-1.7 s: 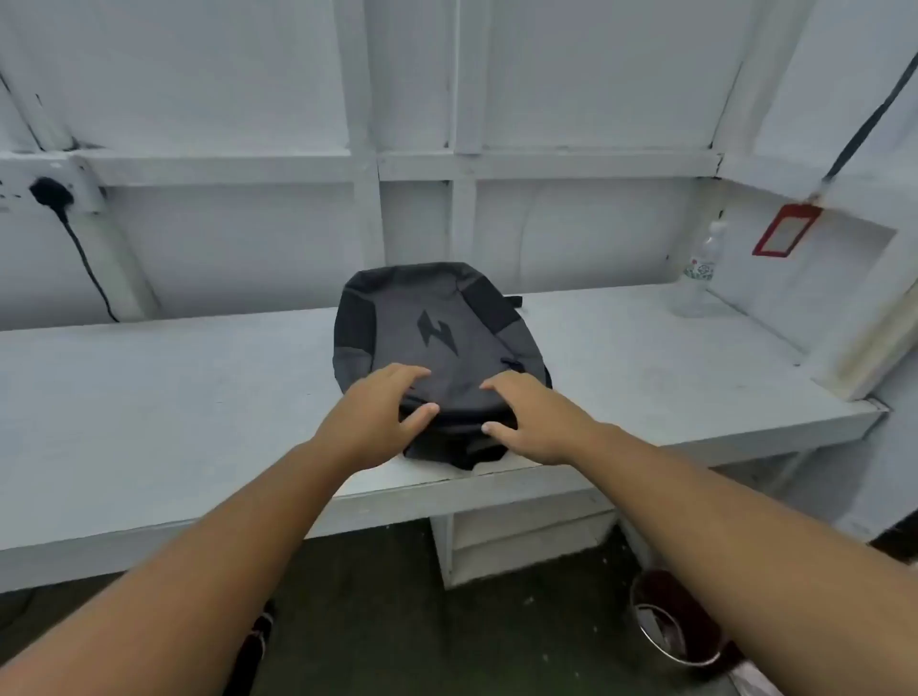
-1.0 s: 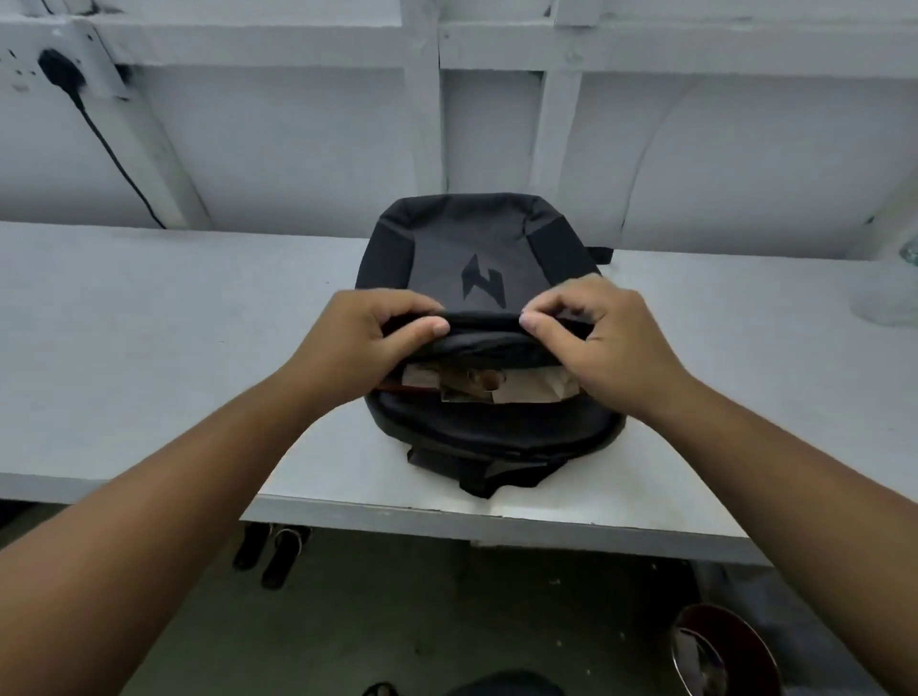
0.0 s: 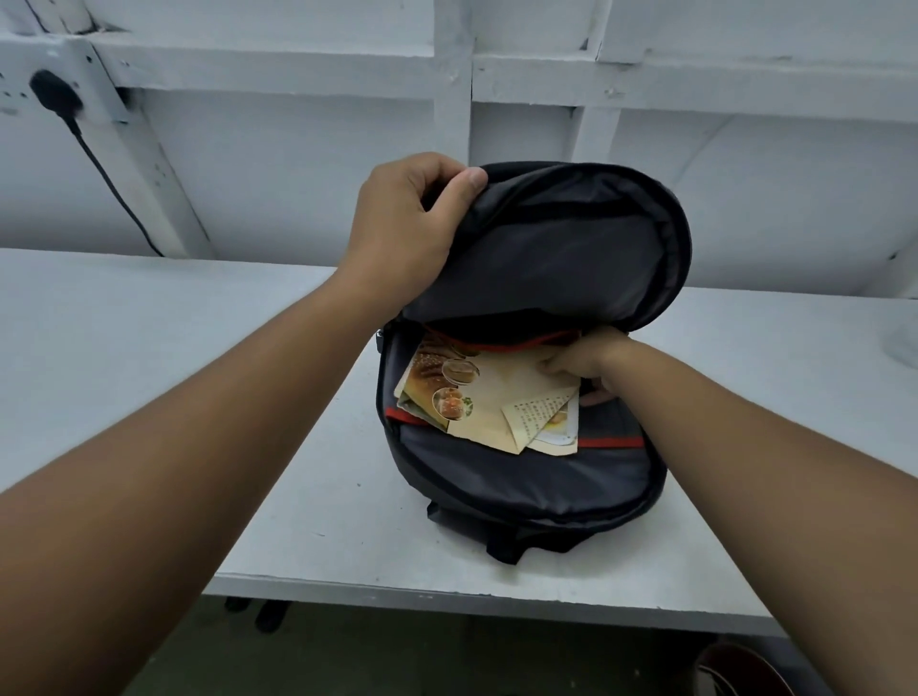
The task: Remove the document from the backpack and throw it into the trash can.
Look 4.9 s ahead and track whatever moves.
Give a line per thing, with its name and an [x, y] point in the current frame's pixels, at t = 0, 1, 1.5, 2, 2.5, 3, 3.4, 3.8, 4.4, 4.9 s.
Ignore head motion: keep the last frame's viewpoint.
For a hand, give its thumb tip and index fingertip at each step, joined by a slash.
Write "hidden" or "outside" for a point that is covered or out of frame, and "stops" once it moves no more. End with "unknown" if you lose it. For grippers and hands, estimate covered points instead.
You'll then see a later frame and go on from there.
dark grey backpack: [528, 333] [540, 316] [490, 301] [468, 320] [468, 320] [468, 320] [468, 320] hidden hidden hidden
bread-print paper booklet: [491, 393] [548, 452] [652, 605] outside outside outside outside outside [814, 681] outside
left hand: [476, 166]/[482, 193] [462, 176]/[466, 196] [472, 256]/[465, 266] [541, 541]/[521, 518] outside outside outside outside [757, 652]/[755, 647] [745, 669]/[742, 671]
right hand: [539, 369]/[565, 354] [602, 455]/[586, 442] [748, 624]/[708, 597] outside outside outside outside outside outside outside

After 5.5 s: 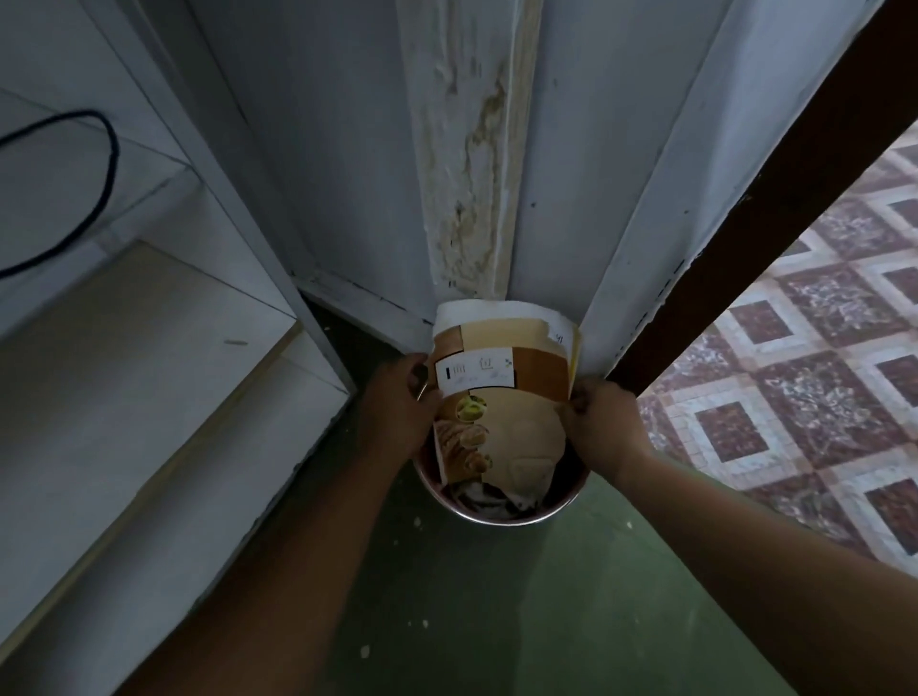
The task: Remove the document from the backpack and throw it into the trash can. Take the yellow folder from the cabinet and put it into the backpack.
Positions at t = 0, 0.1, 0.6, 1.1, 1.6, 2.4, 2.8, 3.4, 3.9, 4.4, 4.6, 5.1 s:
bread-print paper booklet: [502, 399] [501, 400] [519, 372] [681, 280] [681, 280] hidden hidden hidden hidden hidden hidden hidden
left hand: [442, 389]/[435, 372] [442, 392]/[428, 366] [467, 339]/[439, 314] unknown
right hand: [565, 405]/[564, 414] [564, 407]/[563, 415] [557, 376]/[576, 374] unknown

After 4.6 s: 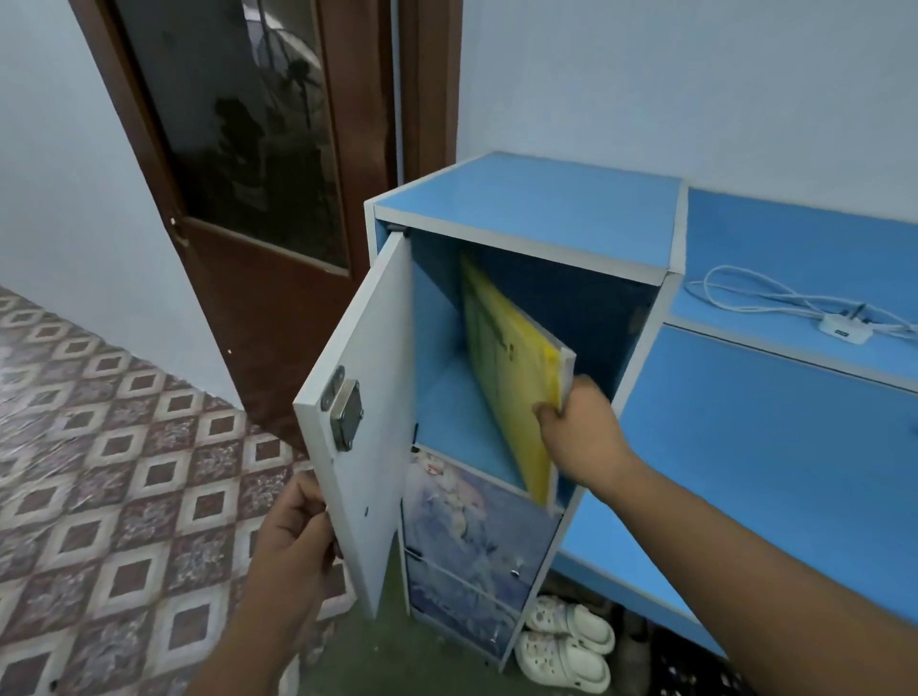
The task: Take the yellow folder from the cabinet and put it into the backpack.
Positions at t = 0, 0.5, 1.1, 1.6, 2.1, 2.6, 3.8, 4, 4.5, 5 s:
cabinet door with Elsa picture: [361, 419] [420, 419] [510, 383] [524, 378] [524, 378] [524, 378] hidden hidden hidden hidden
yellow plastic folder: [516, 376] [752, 478] outside outside [891, 511] outside hidden hidden hidden hidden
left hand: [340, 506]/[344, 508] [401, 496]/[414, 524] [577, 434]/[568, 447] [730, 474]/[677, 422] [783, 477]/[758, 448] [913, 501]/[836, 449] unknown
right hand: [540, 399]/[547, 396] [805, 410]/[848, 392] outside/[897, 417] outside outside outside unknown

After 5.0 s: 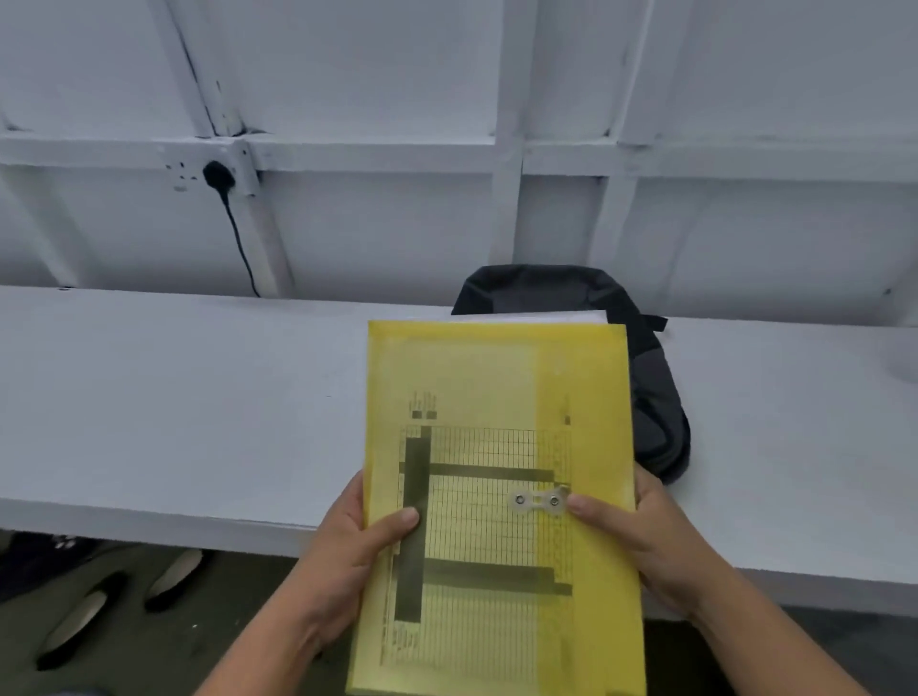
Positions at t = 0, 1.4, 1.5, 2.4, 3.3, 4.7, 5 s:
dark grey backpack: [602, 309] [577, 322] [577, 322] [562, 328] [562, 347] [550, 379] [550, 388]
yellow plastic folder: [499, 509] [575, 478] [577, 465] [563, 442] [556, 390] hidden hidden
left hand: [417, 514]/[413, 471] [499, 455]/[507, 453] [501, 438]/[503, 434] [574, 574]/[603, 510] [554, 420]/[562, 409] [543, 451]/[540, 423] [537, 426]/[534, 393]
right hand: [571, 505]/[567, 464] [609, 235]/[600, 230] [611, 241]/[602, 234] [598, 253]/[593, 244] [604, 272]/[597, 262] [604, 476]/[589, 449] [584, 436]/[576, 414]

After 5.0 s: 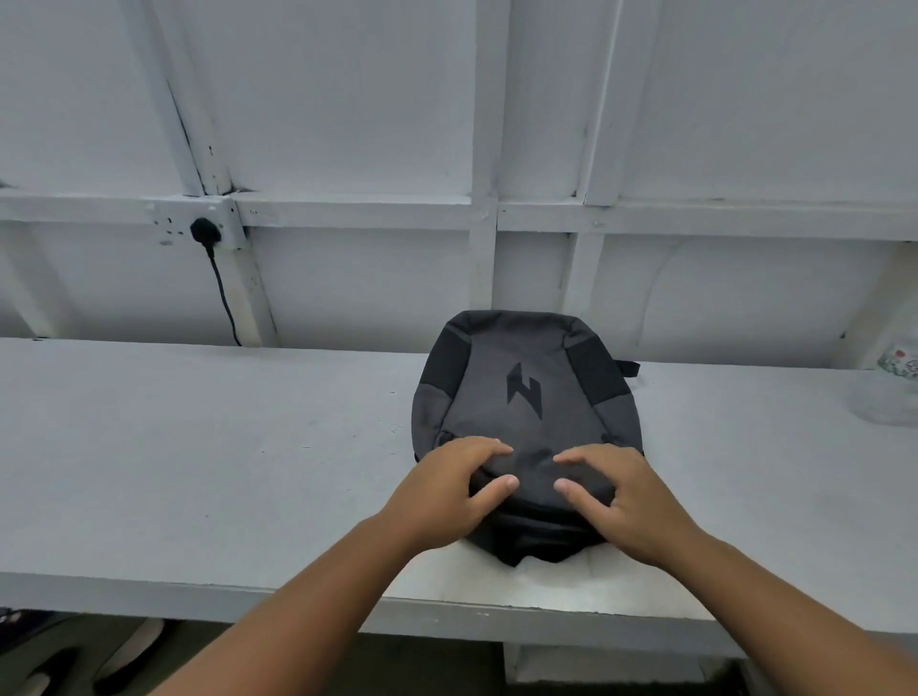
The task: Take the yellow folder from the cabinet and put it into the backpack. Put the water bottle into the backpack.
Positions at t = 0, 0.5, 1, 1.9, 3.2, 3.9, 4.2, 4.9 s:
clear plastic water bottle: [894, 373] [894, 373] [894, 373] [894, 373] [900, 357] [697, 389] [605, 412] [533, 437]
left hand: [514, 476]/[512, 442] [489, 353]/[484, 318] [653, 367]/[650, 337] outside [897, 373]/[884, 360] [708, 434]/[684, 404] [614, 462]/[590, 432] [571, 449]/[539, 408]
right hand: [560, 485]/[553, 462] [555, 345]/[554, 333] [707, 357]/[704, 342] outside outside [727, 384]/[721, 336] [622, 410]/[618, 358] [609, 477]/[585, 470]

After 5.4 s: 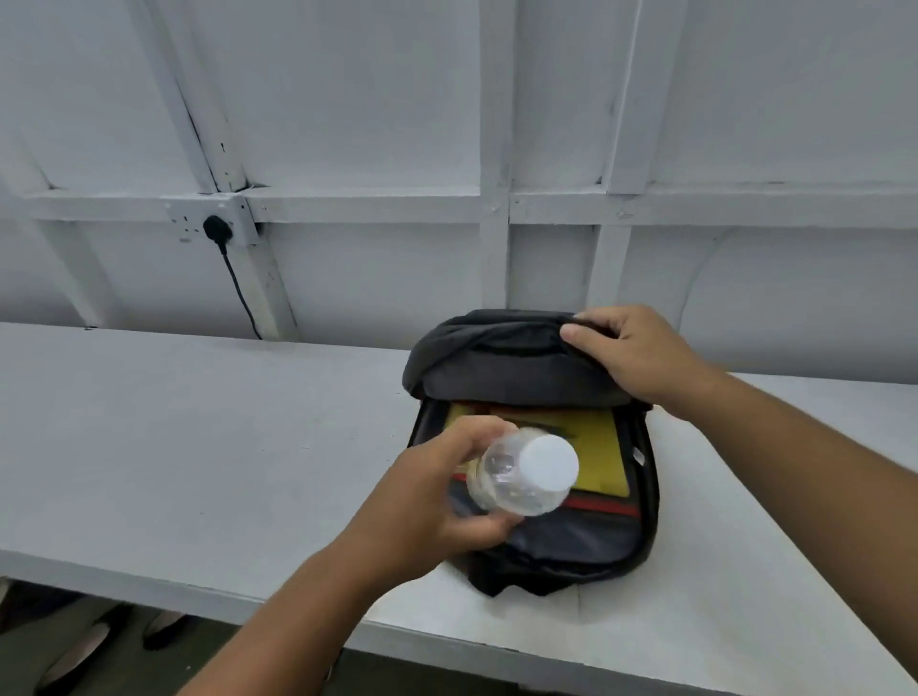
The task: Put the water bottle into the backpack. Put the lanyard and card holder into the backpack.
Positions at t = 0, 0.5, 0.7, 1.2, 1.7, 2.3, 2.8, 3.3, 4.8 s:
dark grey backpack: [531, 431] [523, 437] [517, 438] [509, 443] [510, 448] [515, 448] [515, 456] [495, 442] hidden
clear plastic water bottle: [516, 471] [497, 444] [511, 429] [573, 411] [554, 414] hidden hidden hidden hidden
left hand: [520, 521]/[521, 435] [472, 450]/[506, 431] [531, 467]/[525, 417] [587, 396]/[568, 365] [559, 411]/[548, 410] [461, 450]/[467, 431] [455, 526]/[465, 508] [482, 456]/[489, 421] outside
right hand: [564, 327]/[554, 339] [552, 289]/[539, 307] [544, 290]/[532, 307] [529, 293]/[517, 311] [535, 317]/[523, 334] [548, 471]/[538, 469] [546, 555]/[536, 534] [561, 480]/[568, 440] outside

